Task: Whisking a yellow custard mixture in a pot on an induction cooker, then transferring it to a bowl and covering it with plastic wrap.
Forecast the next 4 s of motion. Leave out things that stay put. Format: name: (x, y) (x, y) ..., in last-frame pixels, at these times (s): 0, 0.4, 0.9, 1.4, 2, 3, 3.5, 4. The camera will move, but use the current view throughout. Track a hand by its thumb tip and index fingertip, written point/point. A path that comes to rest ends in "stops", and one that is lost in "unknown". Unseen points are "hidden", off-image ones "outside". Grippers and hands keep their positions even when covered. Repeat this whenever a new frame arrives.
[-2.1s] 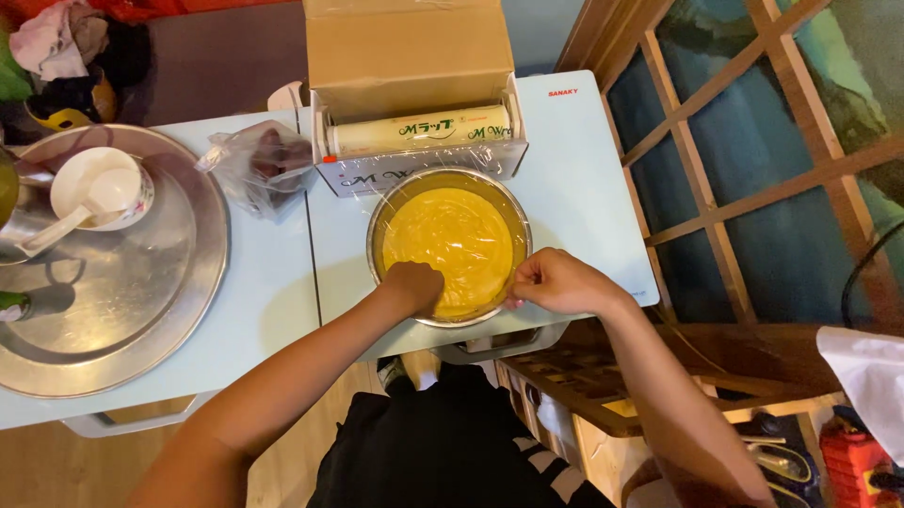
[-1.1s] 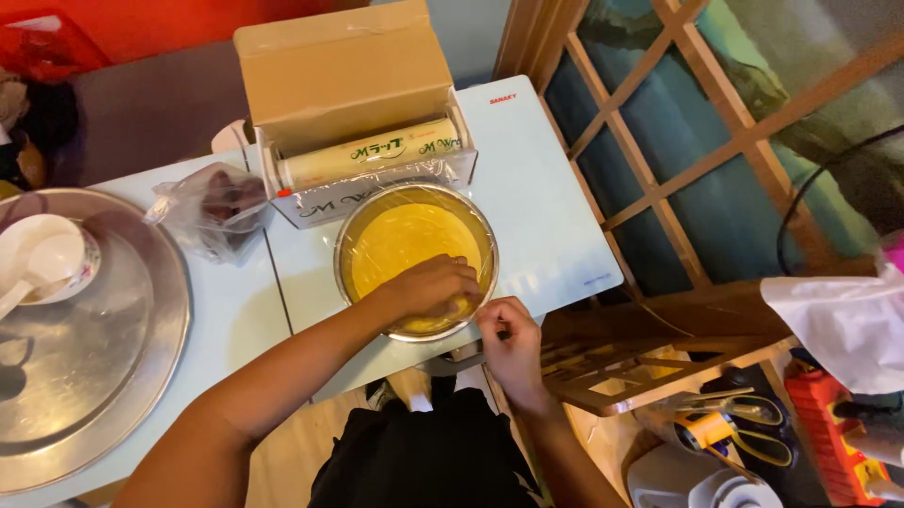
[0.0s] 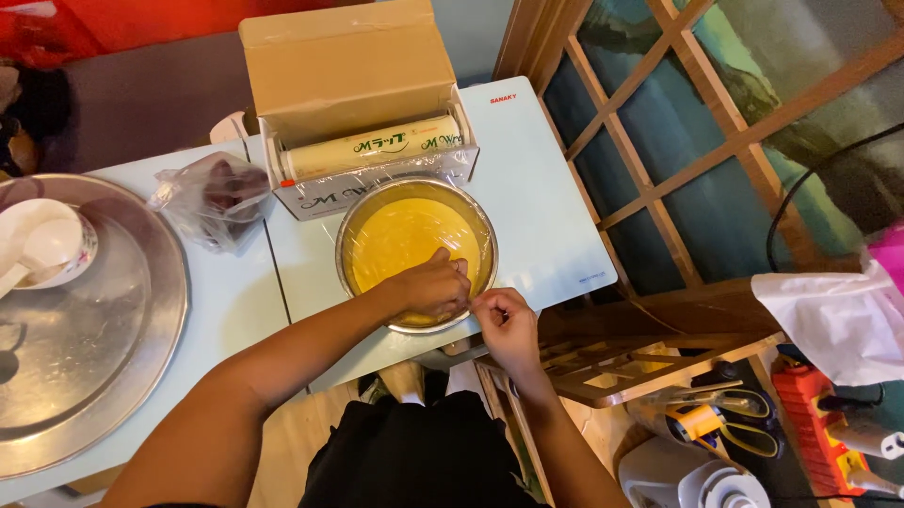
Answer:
sheet of clear plastic wrap: (415, 244) (410, 247) (406, 243) (397, 242) (405, 237) (405, 237) (411, 253) (406, 239)
left hand: (454, 310)/(451, 312) (437, 307)/(438, 305) (388, 308)/(385, 315) (306, 248)/(310, 263) (383, 314)/(381, 306) (351, 275)/(347, 276) (310, 200)/(305, 204) (307, 190)/(306, 195)
right hand: (478, 300)/(480, 308) (493, 245)/(506, 252) (409, 302)/(405, 295) (393, 313)/(396, 310) (388, 291)/(376, 289) (392, 295)/(369, 288) (311, 204)/(294, 189) (391, 161)/(392, 155)

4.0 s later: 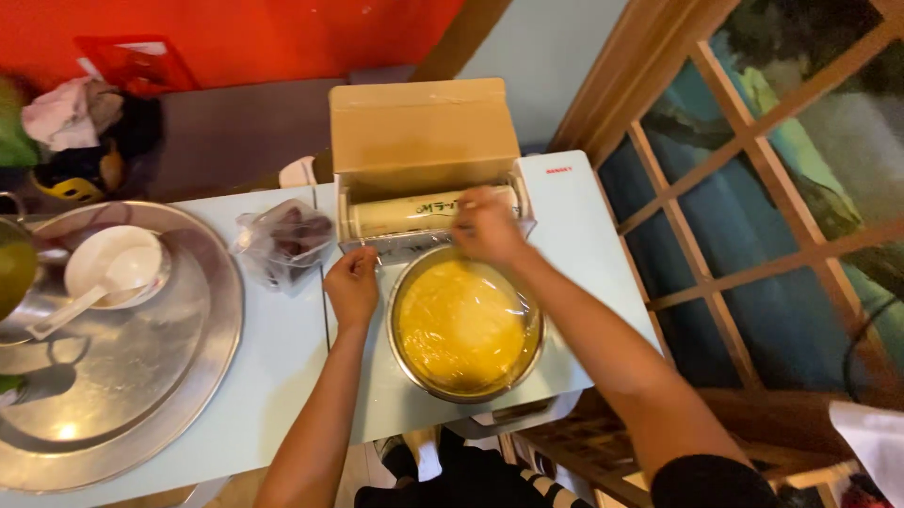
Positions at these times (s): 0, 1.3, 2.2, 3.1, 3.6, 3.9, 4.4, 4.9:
sheet of clear plastic wrap: (460, 309) (485, 313) (487, 308) (479, 308) (485, 306) (485, 306) stops
left hand: (372, 252)/(369, 255) (539, 361)/(544, 352) (530, 335)/(537, 310) (392, 242)/(396, 255) (425, 264)/(409, 258) (527, 326)/(531, 304) (536, 325)/(535, 300) (530, 300)/(521, 278)
right hand: (457, 233)/(459, 227) (514, 253)/(519, 252) (539, 249)/(543, 250) (541, 246)/(543, 246) (551, 244)/(551, 242) (543, 245)/(543, 243) (528, 254)/(532, 249) (530, 257)/(531, 250)

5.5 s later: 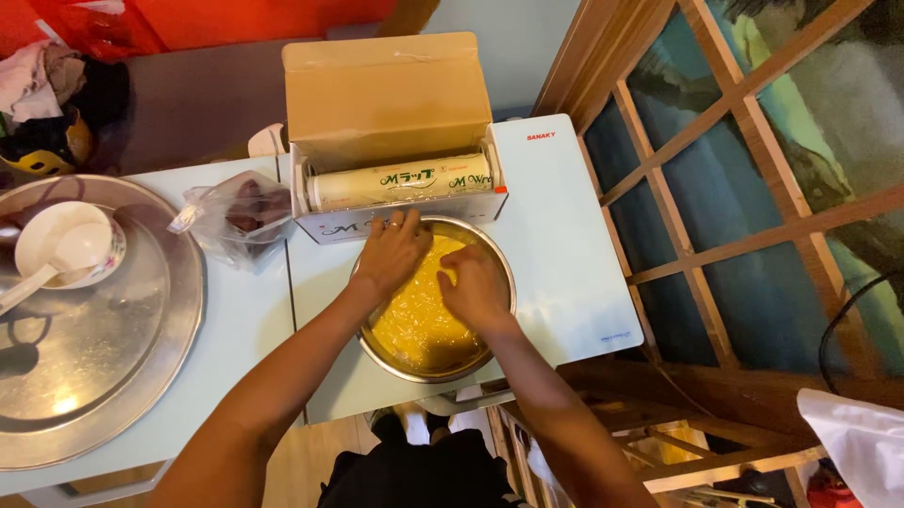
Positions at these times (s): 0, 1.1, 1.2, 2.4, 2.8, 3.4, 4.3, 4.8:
cardboard plastic wrap dispenser box: (397, 162) (397, 162) (397, 162) (397, 162) (397, 162) (397, 162) (396, 165) (447, 162)
left hand: (415, 248)/(422, 236) (412, 245)/(411, 233) (412, 246)/(410, 234) (336, 261)/(329, 245) (347, 240)/(342, 238) (312, 257)/(307, 255) (259, 203)/(253, 202) (289, 211)/(302, 207)
right hand: (444, 271)/(447, 264) (431, 287)/(433, 263) (427, 287)/(429, 259) (400, 293)/(390, 259) (391, 300)/(375, 276) (393, 313)/(369, 292) (507, 62)/(477, 93) (518, 109)/(540, 113)

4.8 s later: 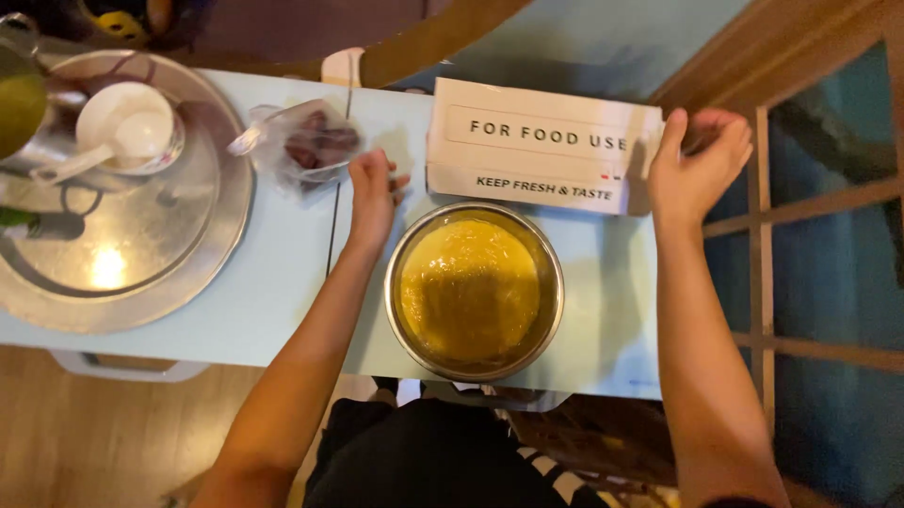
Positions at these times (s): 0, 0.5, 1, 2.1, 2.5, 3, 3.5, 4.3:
steel bowl of yellow custard: (473, 291) (484, 297) (402, 346) outside outside outside outside outside
sheet of clear plastic wrap: (470, 288) (479, 296) (395, 350) outside outside outside outside outside
left hand: (366, 160)/(378, 156) (408, 316)/(368, 301) (334, 428)/(253, 386) outside outside outside outside outside
right hand: (659, 120)/(680, 132) (534, 252)/(559, 249) (432, 317)/(471, 301) outside outside outside outside outside

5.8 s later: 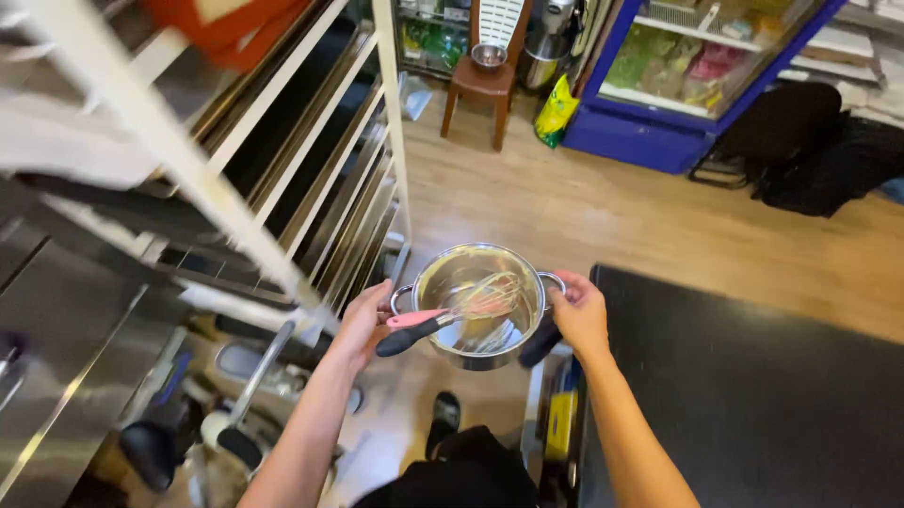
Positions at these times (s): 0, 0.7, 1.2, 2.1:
two-handled steel pot with custard residue: (477, 303) (476, 226) (528, 397) outside
wire whisk with black handle: (448, 319) (456, 252) (529, 455) outside
pink silicone spatula: (446, 312) (450, 246) (503, 444) outside
left hand: (387, 282)/(399, 288) (403, 241)/(391, 244) outside outside
right hand: (552, 288)/(555, 273) (536, 196)/(535, 205) (567, 320)/(566, 317) (569, 413)/(564, 417)

